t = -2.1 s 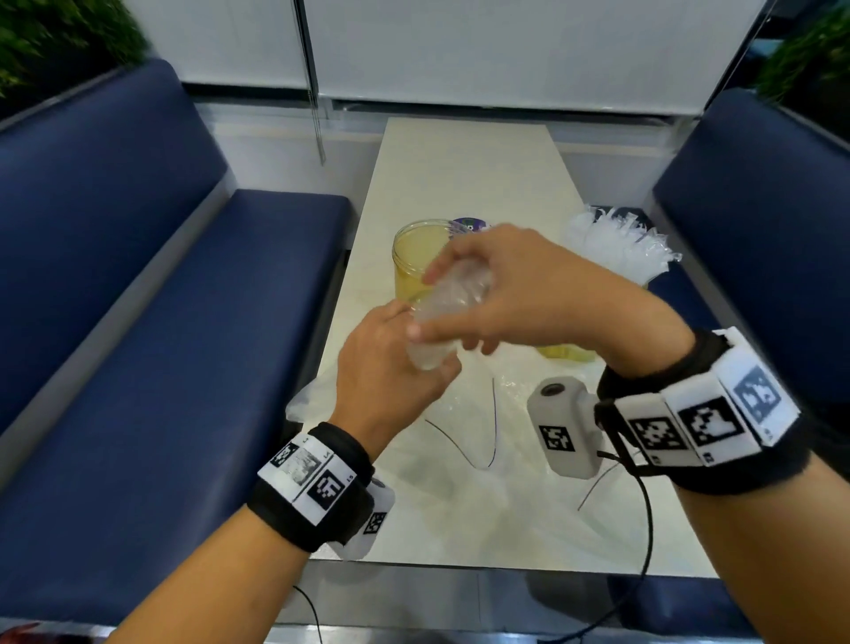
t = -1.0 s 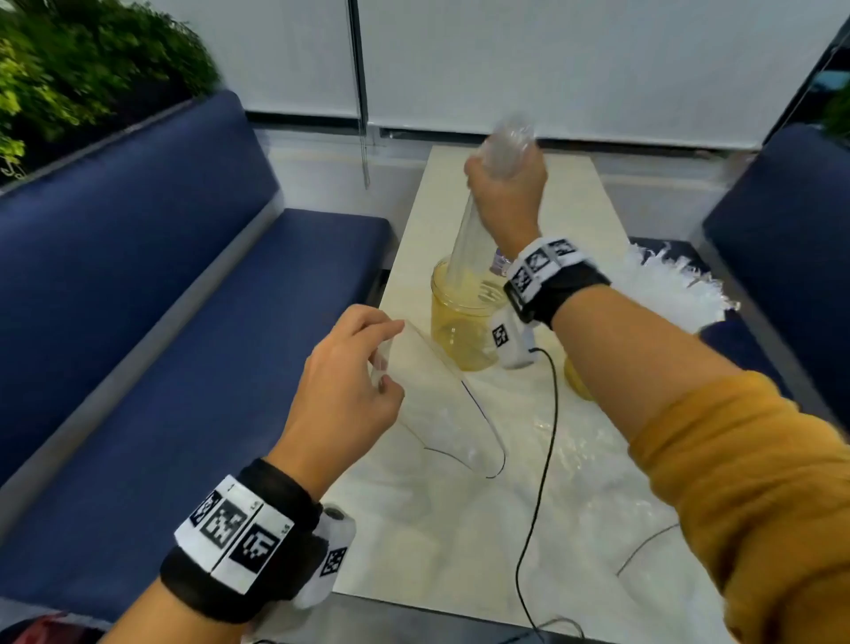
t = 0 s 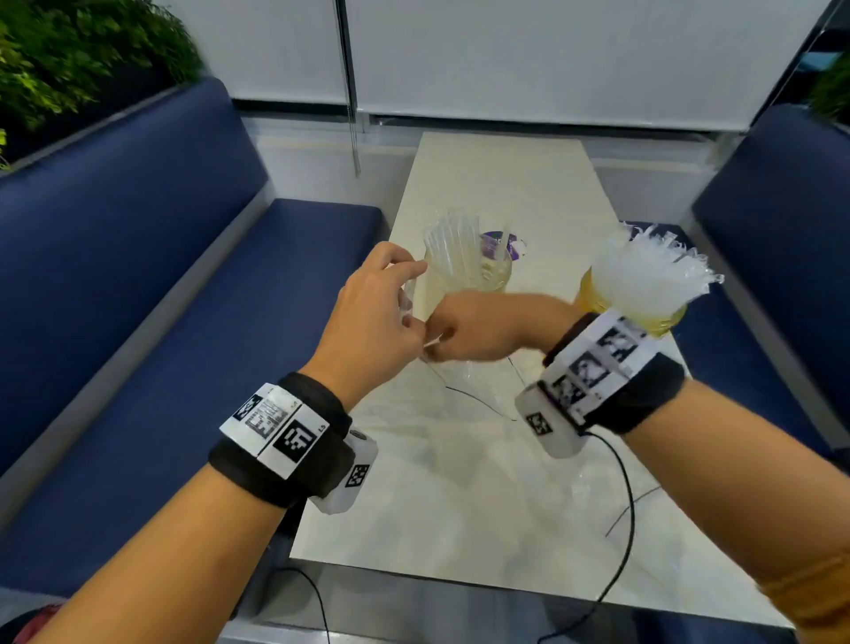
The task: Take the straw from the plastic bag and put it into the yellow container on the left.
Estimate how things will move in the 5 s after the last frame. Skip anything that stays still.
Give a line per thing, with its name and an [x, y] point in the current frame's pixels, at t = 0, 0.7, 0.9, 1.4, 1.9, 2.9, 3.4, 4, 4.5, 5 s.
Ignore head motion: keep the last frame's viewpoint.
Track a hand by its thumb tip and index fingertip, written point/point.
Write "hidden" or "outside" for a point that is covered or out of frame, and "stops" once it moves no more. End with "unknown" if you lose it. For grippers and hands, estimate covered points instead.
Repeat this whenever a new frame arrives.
clear zip plastic bag: [438, 392] [439, 416] [447, 412] [442, 398] [438, 389] [432, 351] [430, 356] [438, 402] [450, 414] [445, 401]
bundle of clear straws: hidden hidden hidden [447, 294] [422, 242] [476, 228] [466, 237] hidden hidden hidden
bundle of clear straws: hidden hidden hidden hidden hidden hidden hidden hidden [449, 363] [454, 304]
left hand: [416, 317]/[427, 263] [435, 356]/[446, 298] [468, 385]/[453, 304] [459, 328]/[438, 324] [444, 286]/[433, 287] [382, 309]/[392, 256] [395, 305]/[401, 240] [422, 340]/[441, 283] [462, 381]/[458, 303] [464, 325]/[438, 325]
right hand: [427, 347]/[439, 355] [458, 369]/[455, 350] [468, 356]/[455, 330] [417, 306]/[433, 288] [383, 246]/[392, 258] [448, 222]/[472, 217] [465, 170]/[490, 143] [437, 375]/[468, 374] [473, 371]/[472, 358] [468, 324]/[453, 288]

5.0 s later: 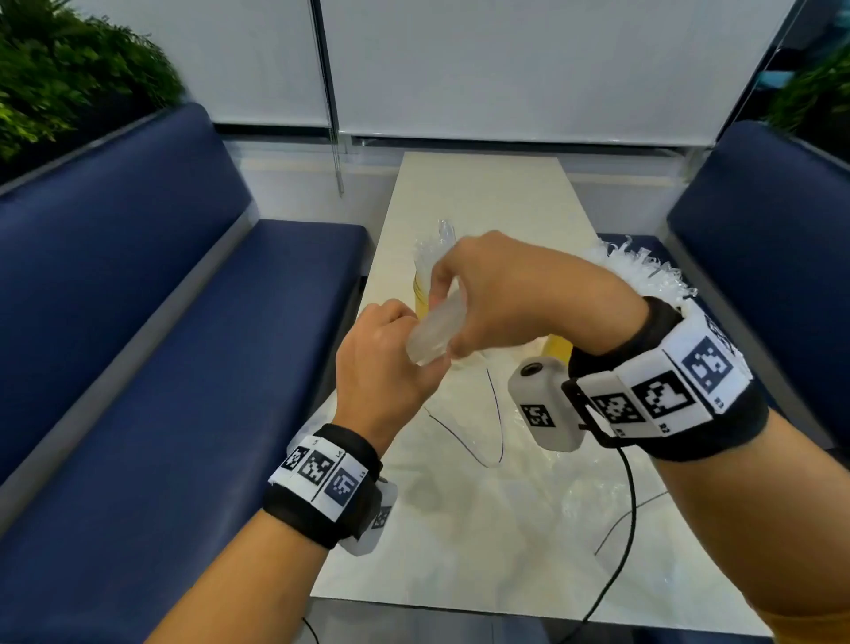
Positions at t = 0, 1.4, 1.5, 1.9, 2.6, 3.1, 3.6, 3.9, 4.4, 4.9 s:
clear zip plastic bag: [432, 425] [410, 396] [417, 387] [421, 388] [427, 412] [429, 429] [429, 411] [422, 404] [408, 389] [391, 369]
bundle of clear straws: [436, 329] [479, 231] [470, 228] hidden hidden hidden hidden hidden hidden hidden
bundle of clear straws: hidden hidden hidden hidden hidden [431, 373] [409, 315] [383, 264] [518, 100] [478, 222]
left hand: [448, 348]/[422, 348] [364, 343]/[374, 306] [365, 339]/[377, 301] [372, 332]/[382, 296] [398, 357]/[419, 301] [442, 393]/[431, 323] [428, 348]/[404, 349] [413, 311]/[409, 299] [385, 356]/[379, 313] [335, 338]/[340, 301]
right hand: [450, 349]/[434, 313] [450, 212]/[474, 216] [442, 205]/[480, 200] [442, 241]/[446, 240] [423, 394]/[453, 382] [451, 382]/[455, 371] [409, 337]/[407, 291] [336, 296]/[352, 284] [513, 13]/[520, 38] [454, 189]/[461, 192]

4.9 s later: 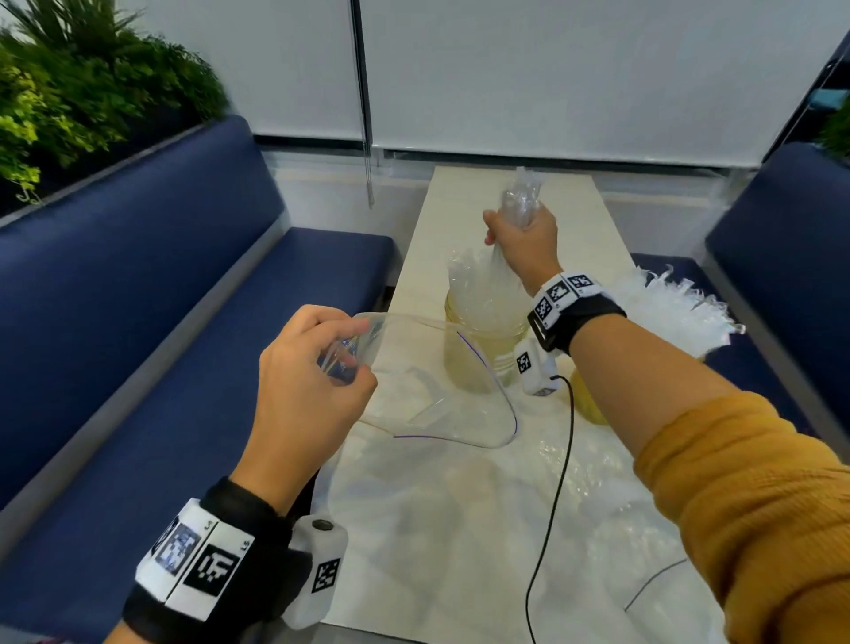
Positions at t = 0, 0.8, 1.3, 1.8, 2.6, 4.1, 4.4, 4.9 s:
clear zip plastic bag: [418, 398] [421, 388] [439, 378] [454, 413] [446, 452] [468, 447] stops
bundle of clear straws: [511, 246] [482, 271] hidden hidden hidden hidden hidden hidden
bundle of clear straws: hidden hidden hidden hidden hidden [511, 219] [504, 237] [491, 271]
left hand: [363, 364]/[371, 326] [366, 348]/[376, 316] [383, 327]/[399, 296] [426, 379]/[437, 305] [431, 427]/[445, 360] [518, 234]/[494, 191] [530, 203]/[529, 176] [512, 286]/[499, 244]
right hand: [488, 212]/[495, 215] [468, 252]/[471, 249] [476, 239]/[479, 230] [440, 364]/[446, 370] [476, 413]/[477, 410] [486, 242]/[488, 257] [472, 269]/[500, 241] [502, 243]/[494, 233]

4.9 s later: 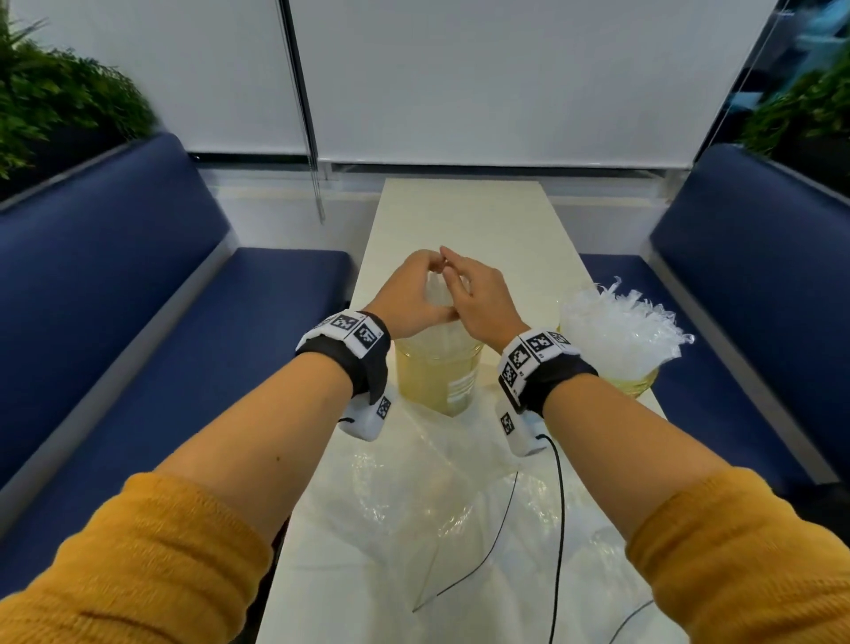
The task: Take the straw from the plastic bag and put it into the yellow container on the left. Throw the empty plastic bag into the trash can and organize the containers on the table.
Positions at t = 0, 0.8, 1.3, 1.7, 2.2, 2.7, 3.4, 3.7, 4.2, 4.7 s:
clear zip plastic bag: [422, 505] [422, 505] [422, 505] [419, 506] [390, 520] [408, 462] [334, 500] [344, 495] [370, 528] [386, 595]
clear zip plastic bag: [598, 564] [598, 564] [598, 564] [598, 564] [598, 564] [530, 510] [401, 624] [382, 575] [399, 591] [406, 641]
left hand: [463, 310]/[447, 266] [446, 342]/[427, 268] [453, 349]/[426, 265] [510, 594]/[459, 516] [397, 565]/[416, 517] [388, 547]/[405, 469] [262, 507]/[290, 601] [216, 506]/[290, 477] [274, 555]/[302, 517] [329, 632]/[341, 578]
right hand: [448, 266]/[440, 255] [432, 286]/[435, 267] [423, 295]/[440, 263] [549, 398]/[542, 398] outside/[586, 546] [546, 459]/[514, 465] [453, 517]/[469, 411] [434, 446]/[438, 431] [484, 487]/[489, 496] [459, 509]/[461, 464]

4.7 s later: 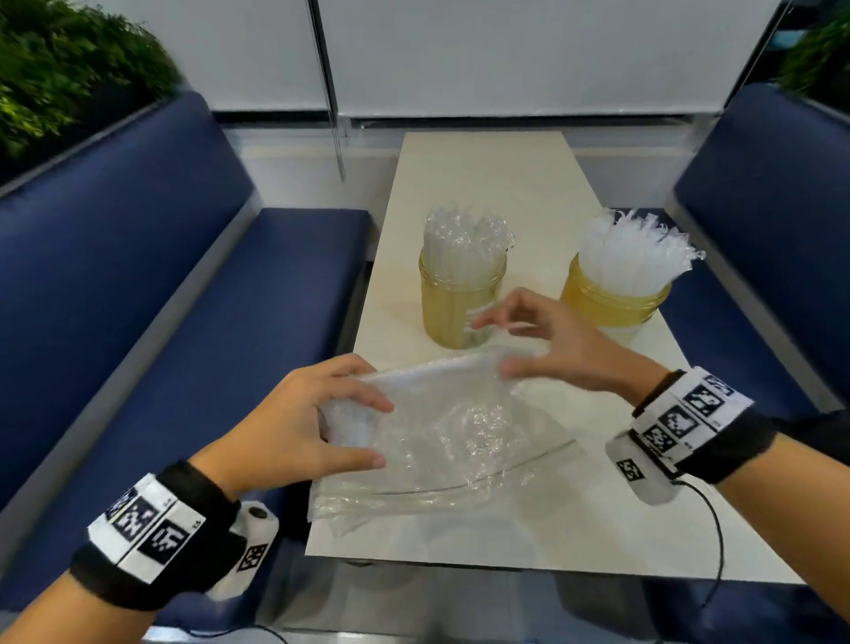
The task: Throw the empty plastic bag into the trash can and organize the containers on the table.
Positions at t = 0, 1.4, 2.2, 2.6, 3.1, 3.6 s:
yellow container full of white wrapped straws: [611, 303] [611, 303] [611, 303] [611, 303] [611, 303] [563, 287]

